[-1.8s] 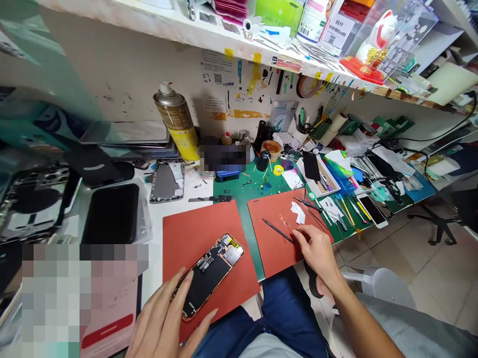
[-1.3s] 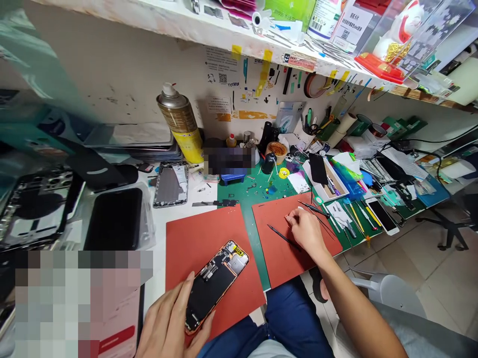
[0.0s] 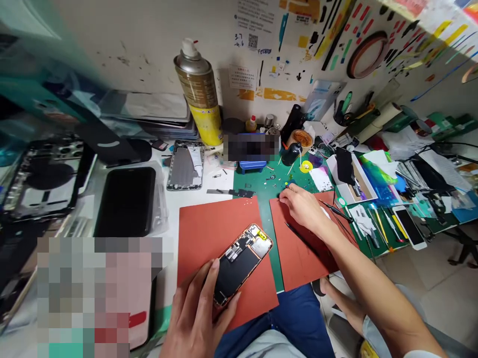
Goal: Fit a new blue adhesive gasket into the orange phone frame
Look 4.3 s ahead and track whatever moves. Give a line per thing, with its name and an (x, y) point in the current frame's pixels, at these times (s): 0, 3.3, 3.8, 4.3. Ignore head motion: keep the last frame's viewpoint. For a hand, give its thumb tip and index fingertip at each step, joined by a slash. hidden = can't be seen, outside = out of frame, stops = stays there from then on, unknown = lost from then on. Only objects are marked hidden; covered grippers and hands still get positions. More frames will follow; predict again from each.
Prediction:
left hand: (228, 288)/(218, 262) (212, 321)/(207, 310) (178, 329)/(183, 318) outside

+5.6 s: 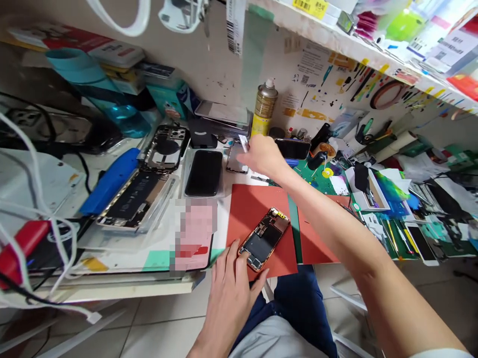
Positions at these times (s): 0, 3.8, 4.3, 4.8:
orange phone frame: (264, 239) (272, 242) stops
white glue tube: (245, 144) (307, 224) (318, 235) (314, 229)
right hand: (247, 156)/(251, 157) (306, 229)/(306, 221) (322, 235)/(318, 230) (314, 233)/(314, 225)

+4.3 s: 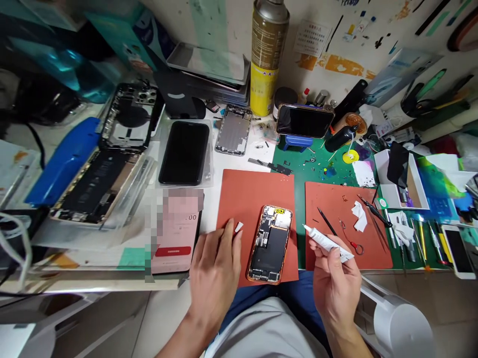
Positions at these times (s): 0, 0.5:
white glue tube: (329, 245) (324, 235)
left hand: (235, 240)/(235, 223) (278, 272)/(252, 256)
right hand: (335, 247)/(329, 237) (324, 241)/(325, 229)

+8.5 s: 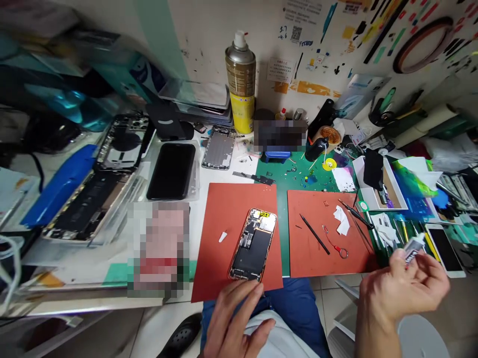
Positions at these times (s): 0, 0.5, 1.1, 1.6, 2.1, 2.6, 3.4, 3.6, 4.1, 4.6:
white glue tube: (412, 251) (425, 281) (209, 324) (209, 308) (277, 311) (292, 316) (290, 314) (291, 313) (296, 319) (301, 301)
small white glue cap: (223, 237) (223, 237) (223, 237) (257, 266) (313, 314) (324, 318) (323, 325) (309, 323) (312, 327) (315, 313)
left hand: (263, 319)/(261, 291) (372, 338)/(368, 309) (227, 317)/(231, 315) (215, 309)/(219, 311) (284, 317)/(283, 321) (297, 322)/(295, 334) (294, 318)/(293, 332) (290, 319)/(295, 330) (291, 323)/(298, 345) (285, 307)/(295, 296)
right hand: (396, 248)/(427, 261) (416, 293)/(438, 290) (266, 284)/(258, 279) (225, 244)/(216, 252) (316, 317)/(309, 307) (327, 324)/(319, 312) (324, 326)/(317, 320) (311, 323)/(305, 325) (316, 332)/(315, 338) (319, 301)/(326, 329)

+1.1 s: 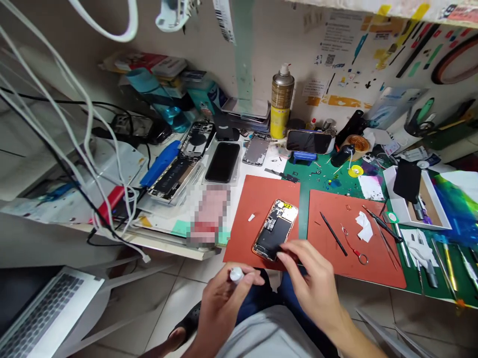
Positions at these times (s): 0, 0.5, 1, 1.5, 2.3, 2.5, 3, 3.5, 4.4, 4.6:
white glue tube: (235, 275) (236, 265) (289, 285) (302, 294) (301, 291) (302, 291) (306, 298) (312, 285) (275, 142) (273, 150)
small white glue cap: (251, 217) (277, 242) (321, 285) (331, 293) (329, 298) (317, 296) (319, 304) (323, 290) hidden hidden
left hand: (250, 270)/(252, 274) (241, 264)/(243, 269) (294, 287)/(293, 293) (306, 296)/(303, 308) (304, 293)/(301, 305) (300, 292)/(303, 304) (300, 296)/(305, 316) (297, 282)/(306, 277) (279, 146)/(272, 140) (279, 141)/(267, 141)
right hand: (283, 255)/(276, 249) (254, 219)/(246, 225) (323, 286)/(318, 281) (333, 296)/(327, 290) (330, 298)/(324, 293) (318, 297)/(313, 297) (322, 305)/(321, 317) (328, 277)/(333, 311) (344, 263)/(336, 269) (351, 252)/(342, 254)

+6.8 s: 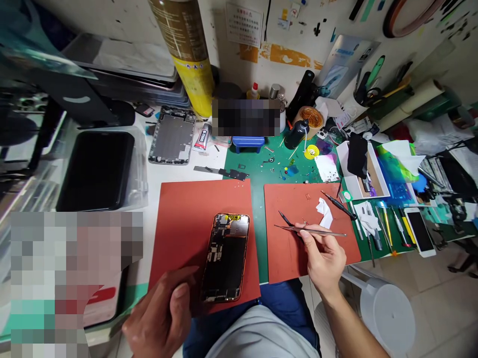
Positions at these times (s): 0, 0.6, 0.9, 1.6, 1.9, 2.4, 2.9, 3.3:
thin metal tweezers: (310, 231) (312, 235) (312, 231) (266, 217) stops
left hand: (178, 282)/(195, 270) (179, 282)/(196, 271) (187, 272)/(193, 262) (213, 236)/(221, 218) (214, 236)/(225, 217) (216, 239)/(228, 218) stops
right hand: (304, 233)/(303, 231) (304, 237)/(302, 241) (303, 234)/(304, 231) (260, 223)/(249, 221) (257, 223)/(244, 219) stops

